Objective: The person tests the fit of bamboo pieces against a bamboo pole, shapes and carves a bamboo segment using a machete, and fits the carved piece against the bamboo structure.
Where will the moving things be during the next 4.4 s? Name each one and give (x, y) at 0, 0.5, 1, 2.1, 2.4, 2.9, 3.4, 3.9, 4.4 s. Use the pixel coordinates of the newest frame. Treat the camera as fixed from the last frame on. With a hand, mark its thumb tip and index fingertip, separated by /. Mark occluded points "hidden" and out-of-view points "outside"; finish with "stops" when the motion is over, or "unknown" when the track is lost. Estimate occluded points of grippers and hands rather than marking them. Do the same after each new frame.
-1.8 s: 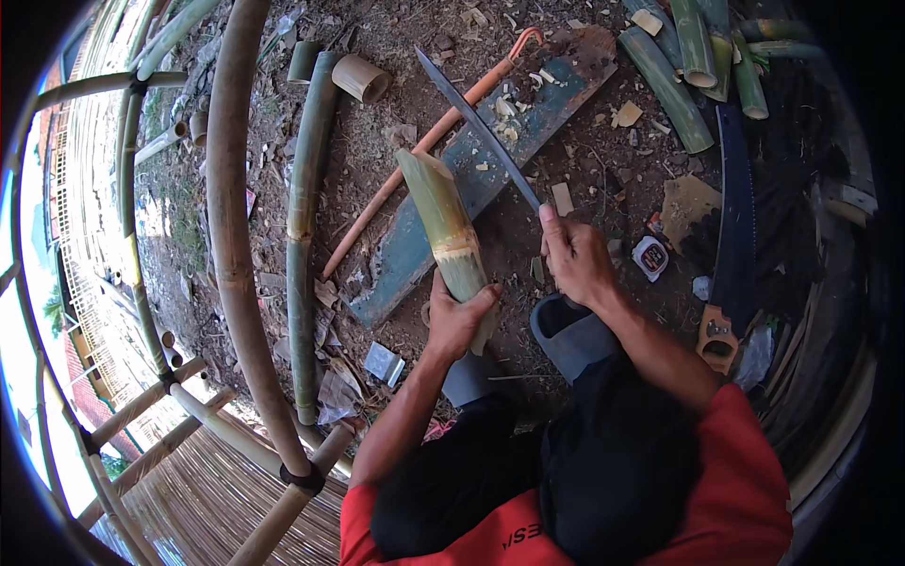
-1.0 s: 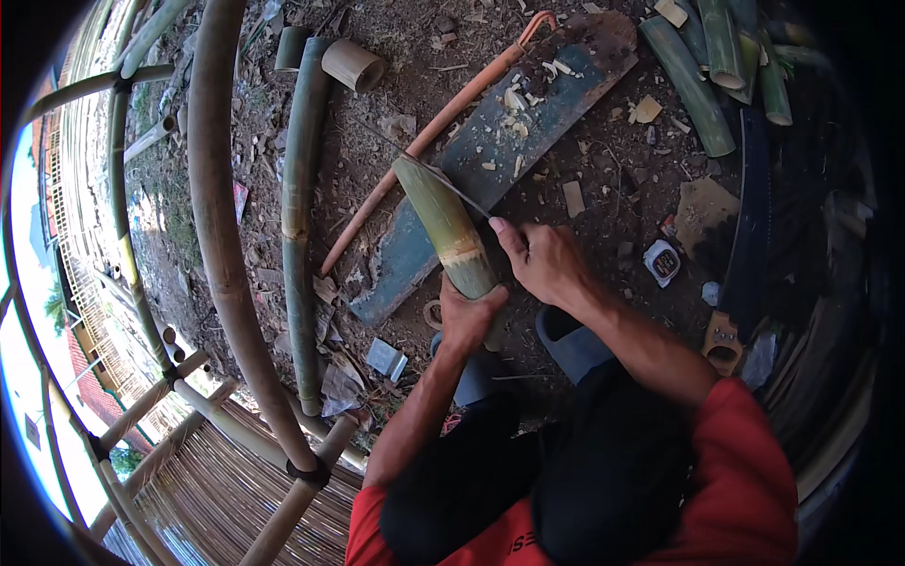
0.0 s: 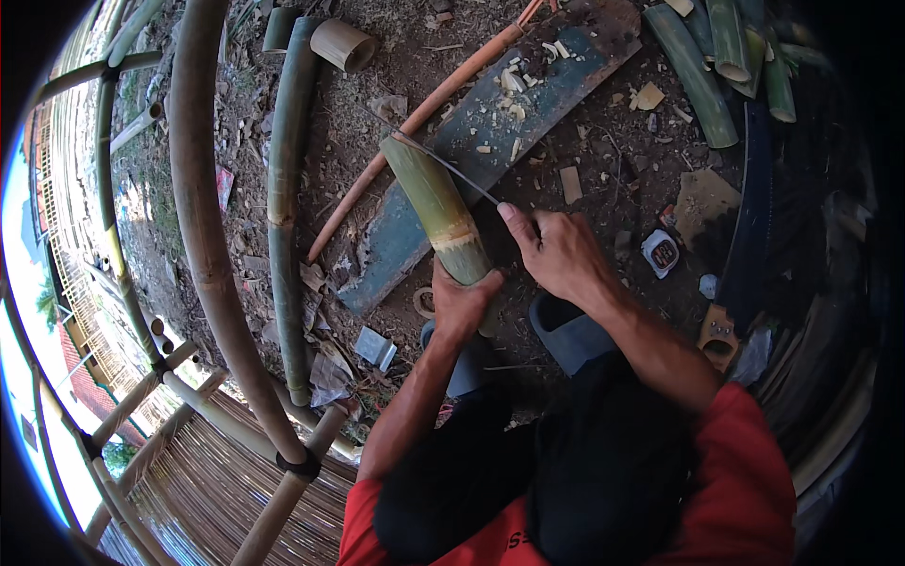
short green bamboo segment with carved ends: (441, 218) (417, 241) (342, 237) (404, 175) (404, 175) (401, 185) (404, 189) (404, 219) (364, 241)
machete with dark handle: (452, 168) (517, 135) (509, 121) (484, 157) (477, 161) (469, 163) (508, 155) (621, 25) (621, 25)
left hand: (503, 269)/(472, 245) (439, 294)/(418, 259) (343, 309)/(302, 273) (302, 153)/(334, 188) (301, 144)/(330, 182) (294, 157)/(321, 185) (285, 186)/(327, 168) (281, 234)/(338, 181) (280, 268)/(323, 207)
right hand: (513, 207)/(539, 237) (561, 175)/(560, 241) (572, 179)/(576, 241) (543, 219)/(562, 244) (546, 215)/(556, 236) (539, 221)/(556, 250) (553, 181)/(547, 242) (559, 162)/(574, 110) (524, 178)/(549, 179)

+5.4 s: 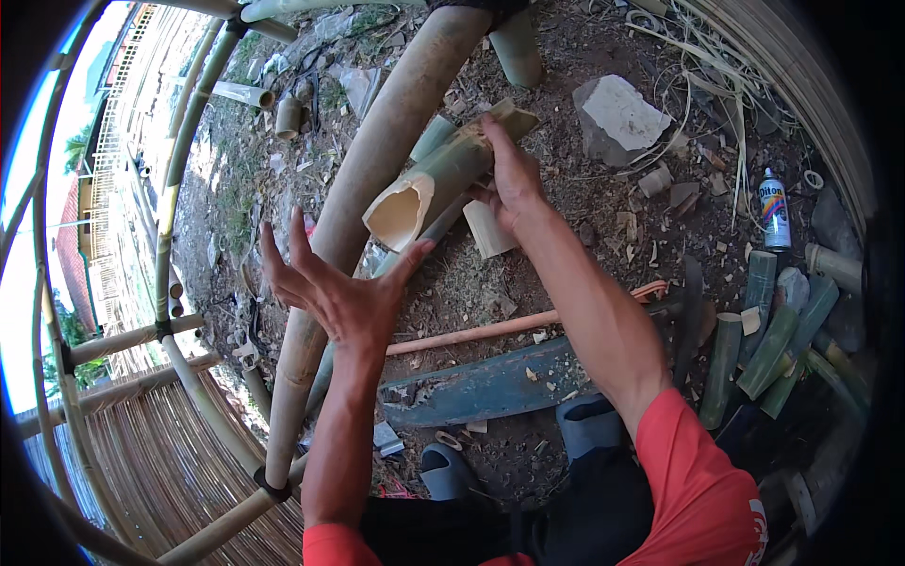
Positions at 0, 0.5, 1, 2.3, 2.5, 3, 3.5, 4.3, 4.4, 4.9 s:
short green bamboo segment with carved ends: (445, 173) (453, 125) (451, 128) (469, 116) (461, 121) (520, 232) (536, 156) (468, 130) (468, 134) (461, 142)
left hand: (419, 250)/(311, 210) (426, 224)/(354, 138) (419, 214)/(351, 143) (402, 218)/(349, 155) (406, 218)/(346, 154) (450, 258)/(436, 156) (467, 191)/(462, 148) (449, 199)/(374, 86) stops
right hand: (488, 116)/(479, 135) (476, 84)/(498, 113) (499, 79)/(481, 89) (491, 94)/(493, 85) (487, 94)/(491, 90) (477, 150)/(451, 178) (574, 142)/(527, 143) (508, 84)/(484, 98) stops

